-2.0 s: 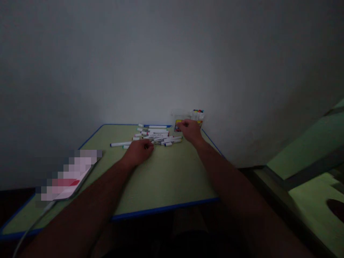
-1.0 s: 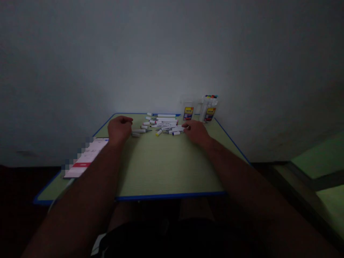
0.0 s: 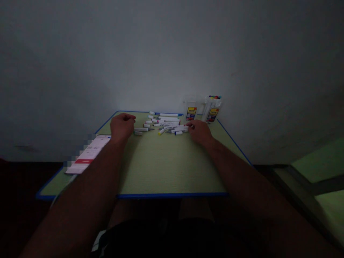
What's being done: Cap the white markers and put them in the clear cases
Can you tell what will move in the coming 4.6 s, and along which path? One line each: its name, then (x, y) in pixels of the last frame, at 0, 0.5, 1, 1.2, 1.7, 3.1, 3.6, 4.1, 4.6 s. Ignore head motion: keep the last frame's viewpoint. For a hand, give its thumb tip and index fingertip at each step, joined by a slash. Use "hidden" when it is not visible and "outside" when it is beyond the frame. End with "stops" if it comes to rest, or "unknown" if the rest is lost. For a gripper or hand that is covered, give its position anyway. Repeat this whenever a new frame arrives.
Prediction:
white marker with yellow end: (180, 130) (180, 130) (180, 130) (182, 131) (181, 131) (184, 124) (181, 118) stops
left hand: (133, 121)/(135, 119) (137, 122)/(139, 121) (137, 122)/(140, 120) (138, 122)/(140, 120) (141, 123)/(143, 122) (157, 132)/(159, 129) (161, 137)/(165, 132) (160, 137)/(159, 138) (158, 133)/(159, 130)
right hand: (189, 128)/(186, 126) (201, 119)/(196, 118) (188, 132)/(183, 128) (187, 134)/(183, 130) (186, 133)/(183, 131) (185, 125)/(180, 120) (184, 125)/(178, 124) stops

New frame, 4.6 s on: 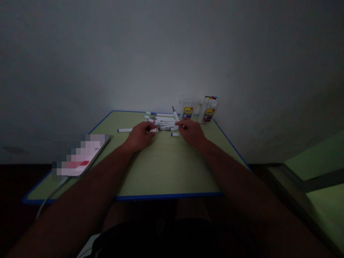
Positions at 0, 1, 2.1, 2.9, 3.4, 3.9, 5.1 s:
white marker with yellow end: (177, 118) (175, 118) (175, 118) (179, 127) (178, 125) (175, 126) (169, 134)
white cap with yellow tip: (154, 130) (153, 130) (151, 126) (150, 127) (151, 127) (148, 125) (153, 129)
right hand: (180, 126)/(174, 125) (179, 127)/(173, 125) (179, 128)/(173, 126) (178, 123)/(177, 122) (177, 126)/(176, 124) (177, 130)/(177, 125) (174, 138)/(173, 133)

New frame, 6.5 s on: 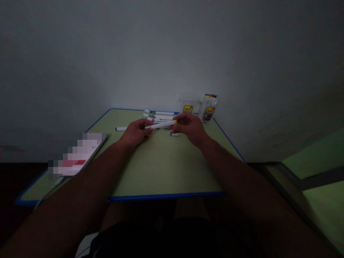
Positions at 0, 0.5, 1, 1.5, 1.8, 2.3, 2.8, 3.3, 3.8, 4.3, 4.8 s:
white cap with yellow tip: (149, 128) (148, 124) (150, 125) (145, 126) (144, 125) (145, 124) (146, 124) (147, 123) (150, 127) (151, 123) (145, 118)
right hand: (172, 128)/(175, 120) (177, 127)/(176, 125) (178, 129)/(176, 126) (176, 127)/(174, 123) (175, 128)/(173, 125) (175, 128)/(174, 125) (176, 127)/(175, 124) (176, 124)/(177, 119) (172, 126)/(173, 121) (178, 130)/(177, 127) (172, 133)/(172, 130)

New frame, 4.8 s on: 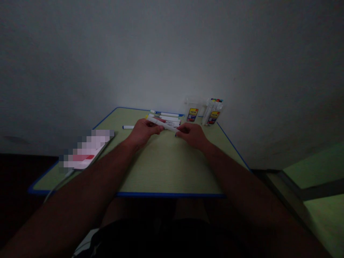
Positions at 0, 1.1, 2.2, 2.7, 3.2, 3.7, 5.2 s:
white marker with yellow end: (167, 126) (170, 128) (176, 125) (173, 125) (173, 127) (175, 124) (202, 112)
white cap with yellow tip: (152, 118) (160, 131) (159, 128) (155, 126) (158, 126) (157, 126) (188, 119)
left hand: (164, 128)/(164, 122) (167, 134)/(168, 128) (162, 130)/(162, 125) (162, 128)/(161, 125) (165, 129)/(164, 124) (162, 129)/(162, 125) (162, 134)/(164, 132)
right hand: (177, 134)/(176, 131) (176, 130)/(176, 124) (185, 126)/(187, 123) (183, 126)/(185, 123) (184, 128)/(184, 128) (184, 124)/(187, 121) (214, 102)/(215, 104)

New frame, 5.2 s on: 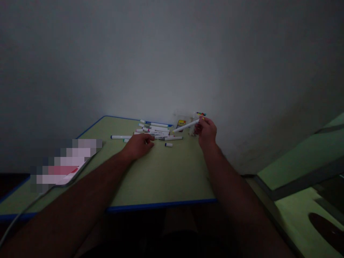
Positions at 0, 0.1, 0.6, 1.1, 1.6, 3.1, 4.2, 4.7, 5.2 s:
white marker with yellow end: (190, 124) (199, 120) (221, 108) (214, 110) (204, 118) hidden hidden hidden hidden
white cap with yellow tip: (177, 130) (186, 126) (208, 115) (206, 118) hidden hidden hidden hidden hidden
left hand: (153, 144)/(155, 142) (153, 145)/(155, 143) (155, 148)/(157, 146) stops
right hand: (199, 116)/(200, 118) (209, 112)/(210, 113) (233, 100)/(236, 98) (219, 102)/(218, 99) (208, 114)/(207, 111) (207, 116)/(205, 115) (209, 115)/(207, 114) (211, 114)/(209, 114) (193, 115)/(192, 118)

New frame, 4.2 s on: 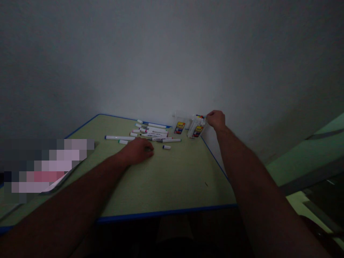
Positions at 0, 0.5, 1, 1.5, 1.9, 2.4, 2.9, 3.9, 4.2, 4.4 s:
white cap with green tip: (123, 142) (123, 142) (123, 142) (123, 142) (123, 142) (123, 142) (123, 142) (138, 142) stops
left hand: (153, 152)/(153, 151) (153, 152)/(153, 151) (152, 152)/(152, 150) (151, 151)/(151, 149) (152, 152)/(153, 150) (122, 130)/(127, 128) (121, 142)/(125, 139) (137, 145)/(139, 142) (140, 142)/(141, 140) (139, 142)/(141, 140)
right hand: (208, 118)/(206, 117) (210, 117)/(208, 117) (193, 118)/(192, 121) (181, 135)/(177, 134) (178, 138)/(174, 136) (180, 136)/(176, 135) (182, 136)/(177, 135) (174, 145)/(170, 139) stops

